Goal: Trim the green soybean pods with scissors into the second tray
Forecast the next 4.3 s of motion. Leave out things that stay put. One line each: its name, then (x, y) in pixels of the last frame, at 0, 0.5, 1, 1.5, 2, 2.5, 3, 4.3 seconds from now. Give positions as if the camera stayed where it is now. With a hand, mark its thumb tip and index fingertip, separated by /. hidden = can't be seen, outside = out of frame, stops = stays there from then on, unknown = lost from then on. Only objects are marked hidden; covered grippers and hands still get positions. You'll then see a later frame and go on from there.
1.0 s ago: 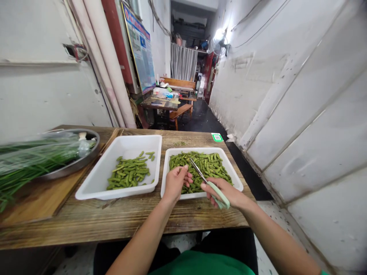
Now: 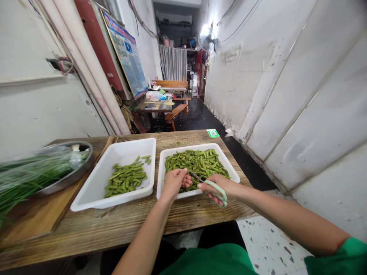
scissors with pale green handles: (206, 183) (212, 178) (207, 179) (212, 177) (217, 172) (218, 170) (218, 169) (222, 171)
green soybean pod: hidden hidden hidden hidden hidden (191, 158) (200, 166) hidden
left hand: (190, 168)/(188, 176) (192, 169)/(190, 172) (194, 175)/(193, 178) (192, 172)/(192, 177) (187, 164)/(190, 162) (194, 159)/(194, 160) (203, 166)/(203, 167) (195, 164)/(190, 168)
right hand: (195, 187)/(206, 195) (208, 186)/(210, 175) (204, 189)/(207, 182) (208, 183)/(212, 181) (213, 179)/(217, 176) (214, 177)/(218, 175) (213, 176)/(215, 172) (213, 173)/(221, 180)

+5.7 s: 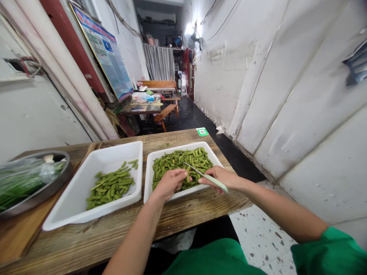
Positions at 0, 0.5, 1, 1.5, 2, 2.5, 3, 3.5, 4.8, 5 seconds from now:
scissors with pale green handles: (205, 176) (207, 177) (204, 178) (208, 178) (210, 180) (206, 183) (204, 183) (203, 185) (201, 187) (206, 184)
green soybean pod: (188, 174) (181, 166) (179, 171) (139, 168) hidden hidden hidden hidden hidden hidden
green soybean pod: hidden hidden hidden hidden hidden (182, 176) (184, 177) (183, 180) (177, 170) (131, 166)
left hand: (191, 173)/(189, 177) (182, 168)/(179, 168) (186, 172)/(182, 170) (133, 171)/(128, 168) (161, 183)/(165, 183) (186, 172)/(185, 172) (187, 174)/(186, 175) (187, 177)/(186, 180) (177, 169)/(173, 172) (137, 171)/(131, 162)
right hand: (197, 184)/(209, 184) (199, 179)/(206, 188) (196, 179)/(199, 189) (203, 183)/(208, 190) (204, 187)/(212, 191) (200, 188)/(202, 191) (197, 189)/(203, 194) (195, 191)/(207, 195) (195, 192)/(202, 196) (198, 190)/(205, 194)

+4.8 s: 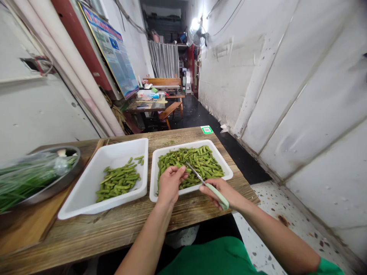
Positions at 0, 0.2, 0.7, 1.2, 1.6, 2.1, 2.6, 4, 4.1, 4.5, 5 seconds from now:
green soybean pod: (182, 167) (137, 162) hidden hidden hidden hidden hidden hidden hidden hidden hidden
green soybean pod: hidden hidden hidden hidden (184, 169) (184, 171) (184, 170) (150, 169) (125, 166) hidden hidden
left hand: (182, 166)/(177, 169) (143, 166)/(137, 158) (178, 180)/(185, 179) (184, 180)/(185, 180) (187, 171)/(188, 169) (187, 172)/(189, 172) (187, 171)/(187, 169) (154, 171)/(152, 167) (135, 173)/(131, 169) (172, 186)/(175, 185) (178, 171)/(182, 170)
right hand: (199, 189)/(206, 193) (203, 187)/(209, 191) (202, 188)/(208, 192) (203, 187)/(208, 192) (204, 192)/(206, 193) (203, 194)/(206, 194) (200, 194)/(206, 197) (205, 191)/(213, 196) stops

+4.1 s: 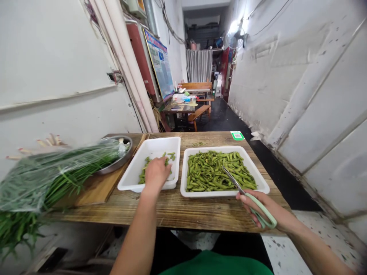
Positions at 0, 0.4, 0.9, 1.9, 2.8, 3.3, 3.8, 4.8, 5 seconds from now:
scissors with pale green handles: (245, 194) (244, 192) (244, 195) (240, 192) (236, 190) (234, 189) (241, 188) (238, 169) (224, 161)
green soybean pod: hidden hidden (207, 168) (218, 177) (211, 168) (211, 168) (176, 153) hidden hidden
left hand: (171, 164)/(168, 160) (201, 183)/(204, 184) (209, 170)/(212, 171) (220, 174)/(221, 181) (214, 167)/(211, 169) (214, 166)/(211, 170) (183, 159)/(182, 155) (203, 175)/(204, 177) (204, 165)/(204, 164)
right hand: (239, 197)/(244, 204) (237, 196)/(239, 201) (238, 197)/(236, 201) (232, 198)/(241, 204) (229, 193)/(235, 201) (227, 191)/(233, 200) (234, 191)/(240, 200) (230, 173)/(230, 177) (218, 168)/(222, 167)

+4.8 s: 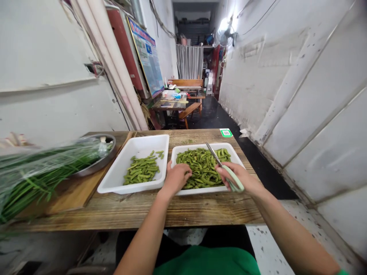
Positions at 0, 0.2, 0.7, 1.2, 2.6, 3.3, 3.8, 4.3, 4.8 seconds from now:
scissors with pale green handles: (223, 166) (211, 159) (206, 158) (204, 166) (205, 166) (209, 164) (211, 160) (208, 163) (208, 167)
green soybean pod: hidden (187, 161) (193, 158) (190, 162) (189, 160) (167, 154) hidden hidden hidden
left hand: (190, 173)/(192, 175) (191, 163)/(191, 162) (192, 154)/(191, 156) (193, 161)/(192, 164) (188, 158)/(187, 158) (168, 158)/(169, 153) (195, 164)/(195, 165) (196, 159)/(195, 157) (196, 162)/(195, 162)
right hand: (215, 170)/(216, 173) (205, 165)/(209, 164) (203, 165)/(206, 155) (199, 174)/(201, 168) (202, 174)/(202, 167) (204, 169)/(209, 169) (205, 166)/(210, 163) (204, 171)/(207, 165) (204, 173)/(209, 172)

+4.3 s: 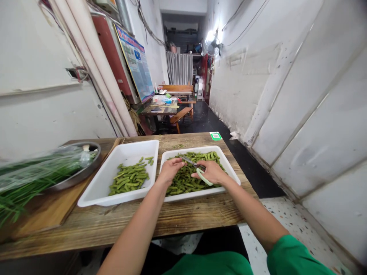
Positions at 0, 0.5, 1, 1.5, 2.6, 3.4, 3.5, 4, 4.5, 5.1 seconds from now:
left hand: (186, 164)/(185, 162) (186, 168)/(185, 167) (179, 159)/(175, 159) (182, 164)/(179, 163) (183, 170)/(184, 170) (182, 163)/(182, 160) (182, 162)/(182, 159) (184, 160)/(182, 160) (179, 160)/(177, 159) (188, 169)/(190, 171)
right hand: (194, 176)/(197, 170) (194, 177)/(199, 176) (193, 176)/(195, 169) (194, 178)/(197, 175) (197, 171)/(203, 170) (193, 173)/(197, 174) (193, 174)/(196, 175) (193, 176)/(198, 177) (193, 174)/(200, 177) (195, 171)/(201, 173)

